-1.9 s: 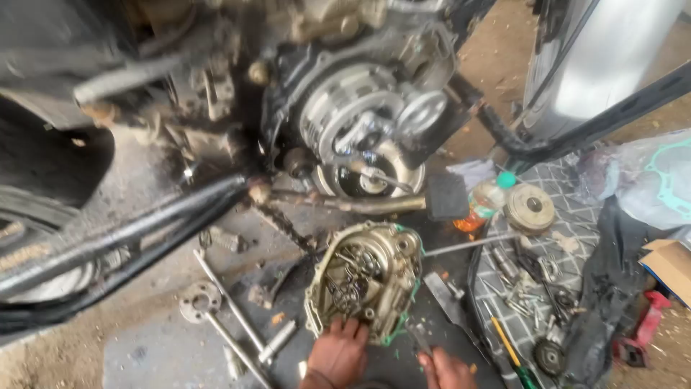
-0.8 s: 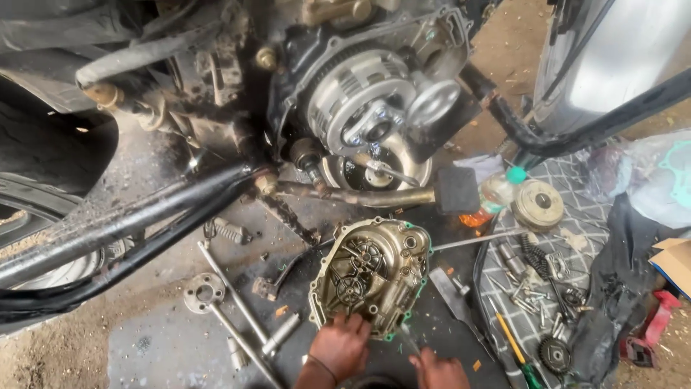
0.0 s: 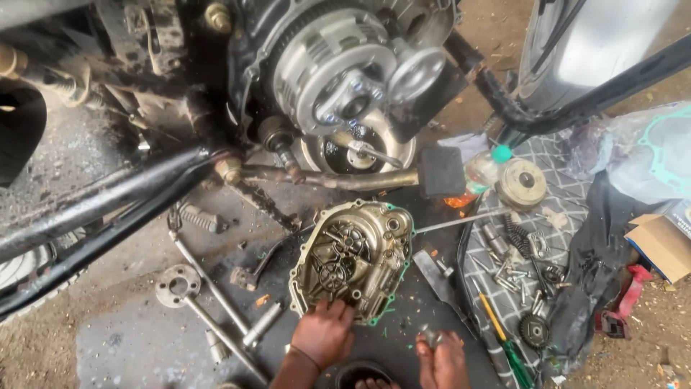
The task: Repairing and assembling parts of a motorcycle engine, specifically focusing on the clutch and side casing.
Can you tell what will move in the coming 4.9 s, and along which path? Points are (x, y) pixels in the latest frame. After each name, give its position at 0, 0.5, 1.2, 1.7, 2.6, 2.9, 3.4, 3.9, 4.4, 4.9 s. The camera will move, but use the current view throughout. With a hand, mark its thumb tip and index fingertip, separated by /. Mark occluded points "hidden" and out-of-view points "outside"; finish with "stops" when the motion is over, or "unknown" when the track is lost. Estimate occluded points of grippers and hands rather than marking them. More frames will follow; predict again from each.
open-ended steel spanner: (430, 338) (417, 318) (408, 321) (436, 329) (437, 336) (435, 334) (417, 325) (398, 319) (422, 346) (422, 346)
left hand: (349, 335)/(344, 317) (348, 329)/(344, 314) (347, 336)/(344, 320) (347, 330)/(343, 311) (349, 331)/(345, 316) (349, 331)/(345, 313) (354, 332)/(348, 313) (349, 331)/(346, 313) (383, 318)/(366, 294) (380, 302)/(379, 299)
right hand: (422, 336)/(422, 340) (410, 332)/(419, 331) (416, 321)/(424, 328) (428, 331)/(428, 335) (427, 333)/(428, 333) (425, 329)/(423, 326) (410, 342)/(418, 332) (409, 338)/(413, 335) (427, 348)/(435, 341) (435, 324)/(445, 296)

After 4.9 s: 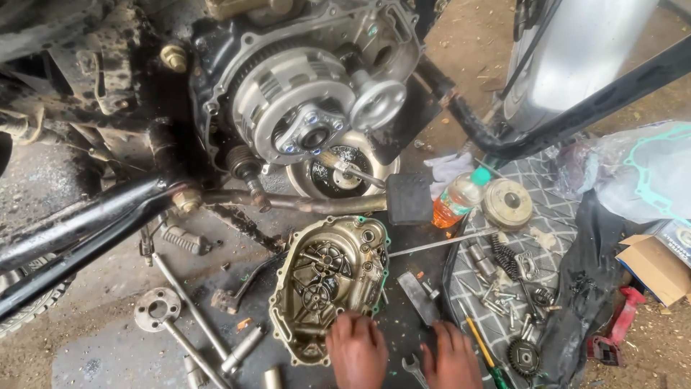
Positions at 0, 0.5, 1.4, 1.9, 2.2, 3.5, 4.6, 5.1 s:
metal clutch side cover: (329, 285) (334, 282) (330, 284) (336, 284) (342, 284) (355, 297) (326, 288) (325, 300)
flat steel scraper blade: (420, 300) (430, 305) (388, 331) (417, 344) (361, 346) (350, 349) hidden (393, 363)
left hand: (368, 326)/(366, 322) (380, 333)/(375, 332) (370, 331)/(357, 308) (350, 350)/(349, 324) (349, 352)/(349, 325) (357, 358)/(351, 333) (366, 331)/(362, 308) (355, 294)/(324, 254)
right hand: (426, 348)/(437, 319) (425, 348)/(434, 325) (386, 357)/(409, 318) (427, 352)/(427, 335) (394, 353)/(399, 344) (385, 351)/(392, 341) unknown

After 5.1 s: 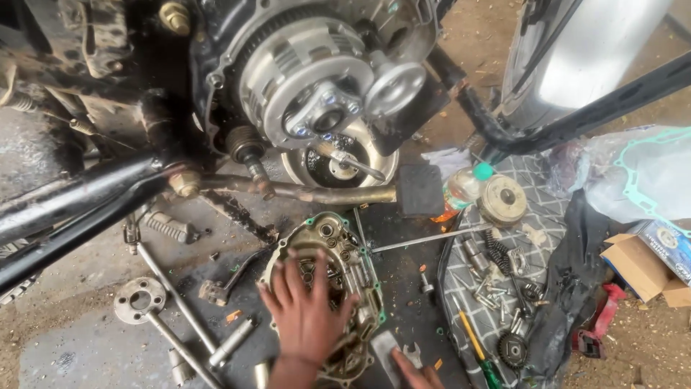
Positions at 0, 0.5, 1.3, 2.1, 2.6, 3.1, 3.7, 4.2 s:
metal clutch side cover: (324, 295) (335, 296) (336, 307) (344, 314) (345, 322) (347, 323) (349, 320) (340, 328)
flat steel scraper blade: (390, 358) (393, 339) (384, 349) (385, 327) (389, 342) (394, 359) (390, 344) (389, 346)
left hand: (354, 289)/(324, 248) (289, 257)/(300, 216) (296, 265)/(311, 231) (285, 276)/(314, 233) (289, 277)/(305, 242) (308, 273)/(298, 253) (313, 274)/(302, 239) (301, 271)/(283, 249)
right hand: (402, 376)/(398, 348) (388, 362)/(399, 332) (390, 371)/(393, 353) (389, 342)/(394, 326) unknown

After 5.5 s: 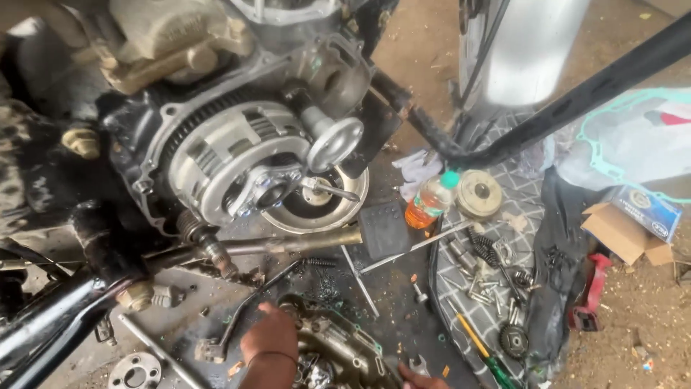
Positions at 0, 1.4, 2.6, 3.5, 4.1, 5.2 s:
metal clutch side cover: (329, 354) (330, 353) (324, 363) (321, 356) (314, 359) (313, 360)
flat steel scraper blade: hidden (384, 362) (374, 343) (376, 358) (373, 355) (373, 367)
left hand: (279, 327)/(258, 302) (277, 322)/(260, 289) (271, 317)/(261, 296) (288, 311)/(277, 278) (278, 303)/(277, 288) (284, 314)/(275, 285)

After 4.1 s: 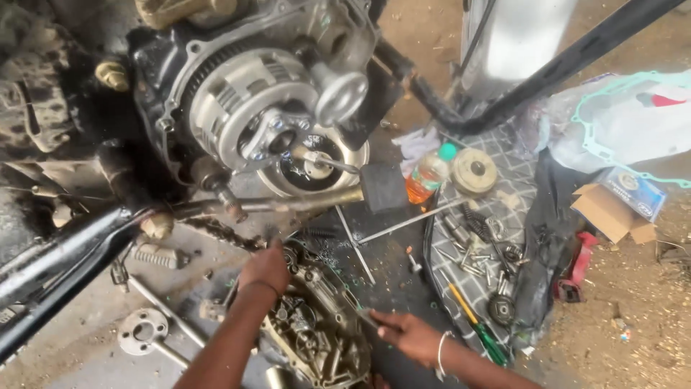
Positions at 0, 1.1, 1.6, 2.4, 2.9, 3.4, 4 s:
metal clutch side cover: (313, 319) (312, 318) (310, 329) (320, 316) (332, 310) (328, 291) (335, 289)
open-ended steel spanner: (416, 337) (416, 337) (416, 337) (416, 337) (441, 339) (431, 338) (398, 335)
flat steel scraper blade: (369, 319) (369, 331) (368, 326) (422, 321) (424, 290) stops
left hand: (278, 266)/(277, 253) (284, 276)/(275, 250) (271, 270)/(267, 259) (327, 253)/(313, 220) (281, 307)/(264, 288) (286, 299)/(276, 304) (291, 304)/(285, 308)
right hand: (382, 335)/(376, 316) (374, 341)/(374, 325) (370, 343)/(369, 328) (437, 350)/(430, 316) (453, 373)/(461, 355) (445, 383)/(442, 369) (421, 356)/(428, 354)

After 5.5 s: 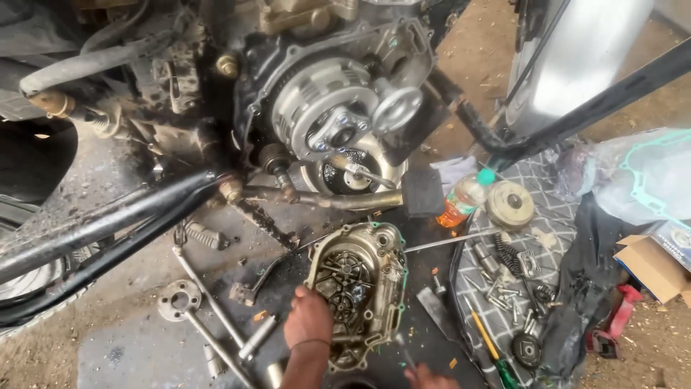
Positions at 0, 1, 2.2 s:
open-ended steel spanner: (406, 352) (440, 353) (441, 362)

